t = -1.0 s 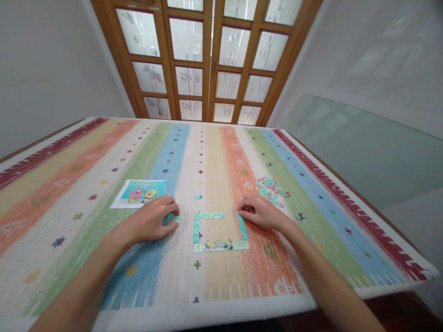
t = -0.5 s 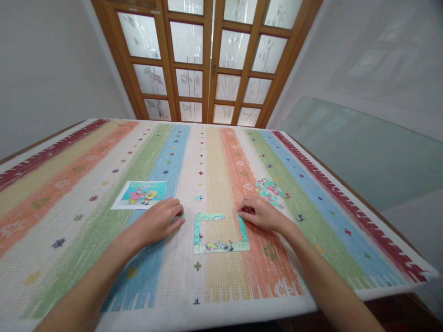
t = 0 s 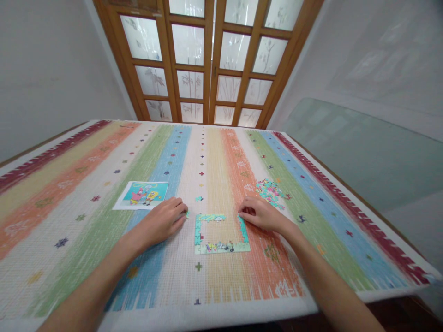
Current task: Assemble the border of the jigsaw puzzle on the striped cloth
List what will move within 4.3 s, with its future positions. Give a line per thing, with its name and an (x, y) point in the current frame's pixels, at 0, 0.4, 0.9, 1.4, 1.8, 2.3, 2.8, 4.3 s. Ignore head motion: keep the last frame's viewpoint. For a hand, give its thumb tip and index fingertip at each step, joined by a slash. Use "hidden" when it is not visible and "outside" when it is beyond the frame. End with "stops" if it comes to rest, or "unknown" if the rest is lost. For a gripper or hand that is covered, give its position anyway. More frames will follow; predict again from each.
teal jigsaw piece: (168, 221) (168, 221) (168, 221) (168, 221) (173, 218) (177, 212) (178, 214) (179, 210)
left hand: (184, 216)/(185, 217) (183, 213)/(187, 214) (186, 215)/(184, 216) (167, 218)/(175, 215) (167, 218)/(172, 219) (171, 213)/(179, 214) (174, 215)/(174, 218) (171, 212)/(180, 210)

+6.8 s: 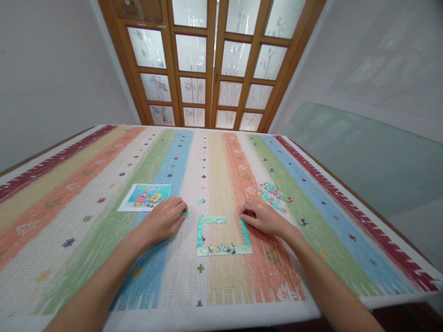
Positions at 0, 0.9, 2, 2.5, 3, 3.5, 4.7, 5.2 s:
light green jigsaw piece: (188, 215) (188, 214) (188, 212) (211, 217) (217, 226) (218, 227) (229, 220) (229, 221)
left hand: (182, 215)/(184, 216) (183, 217)/(185, 216) (188, 213)/(186, 213) (209, 218)/(208, 218) (215, 226)/(214, 228) (214, 227)/(215, 225) (177, 216)/(179, 215) (178, 215)/(179, 216)
right hand: (242, 216)/(241, 219) (241, 216)/(241, 219) (241, 215)/(242, 219) (226, 227)/(222, 222) (220, 234)/(213, 225) (223, 232)/(218, 227) (232, 222)/(226, 221) (229, 223)/(227, 222)

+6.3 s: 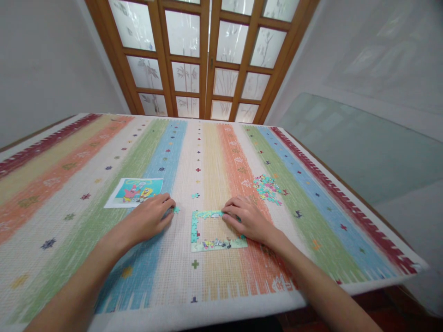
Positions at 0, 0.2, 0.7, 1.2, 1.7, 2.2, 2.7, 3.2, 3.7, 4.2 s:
teal jigsaw piece: (176, 209) (176, 210) (180, 212) (184, 215) (206, 226) (215, 230) (228, 209) (236, 214) stops
left hand: (172, 213)/(173, 212) (173, 214)/(173, 212) (175, 215)/(175, 214) (180, 215)/(177, 218) (201, 226)/(199, 230) (211, 228)/(207, 231) (201, 228)/(202, 210) (197, 253)/(205, 217) (198, 255)/(206, 218) (199, 255)/(209, 218)
right hand: (224, 216)/(221, 216) (227, 214)/(220, 213) (232, 215)/(220, 213) (231, 213)/(221, 213) (218, 229)/(210, 221) (217, 234)/(211, 227) (228, 213)/(226, 209) (229, 218)/(230, 215) stops

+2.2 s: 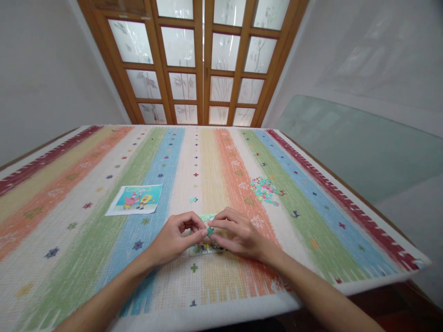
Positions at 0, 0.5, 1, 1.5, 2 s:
teal jigsaw piece: (210, 231) (224, 211) (233, 217) stops
left hand: (208, 231)/(204, 234) (198, 232)/(199, 213) (197, 257)/(203, 221) (197, 259)/(204, 222) (198, 259)/(207, 221)
right hand: (214, 237)/(208, 230) (225, 216)/(223, 212) (227, 221)/(228, 218) stops

